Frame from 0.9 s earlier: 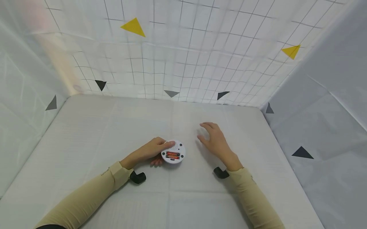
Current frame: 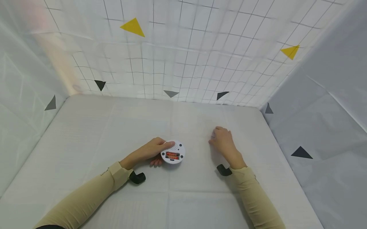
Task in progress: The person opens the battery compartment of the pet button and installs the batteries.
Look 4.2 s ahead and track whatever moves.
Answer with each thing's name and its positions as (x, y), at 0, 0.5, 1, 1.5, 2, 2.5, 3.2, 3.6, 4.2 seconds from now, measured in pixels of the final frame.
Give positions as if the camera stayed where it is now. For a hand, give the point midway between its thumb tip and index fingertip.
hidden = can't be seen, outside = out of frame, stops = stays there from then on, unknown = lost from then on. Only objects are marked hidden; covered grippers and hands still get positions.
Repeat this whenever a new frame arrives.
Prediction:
small white battery cover: (213, 135) (213, 139) (204, 139) (197, 136) (192, 137) (186, 143) (178, 153) (174, 156) (172, 156)
right hand: (216, 136) (218, 139) (207, 140) (200, 137) (195, 140) (188, 146) (180, 156) (176, 159) (174, 157)

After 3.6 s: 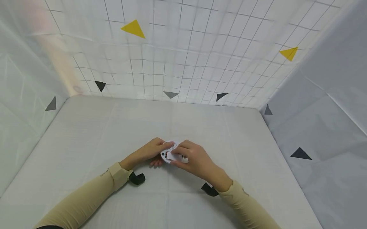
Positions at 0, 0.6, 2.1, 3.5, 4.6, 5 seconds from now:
round white pet button with blue top: (172, 153) (173, 153) (172, 153) (173, 150) (174, 144) (176, 142)
left hand: (174, 152) (174, 152) (174, 151) (174, 143) (175, 140) (175, 139)
right hand: (176, 159) (174, 158) (179, 155) (178, 152) (181, 141) (181, 144)

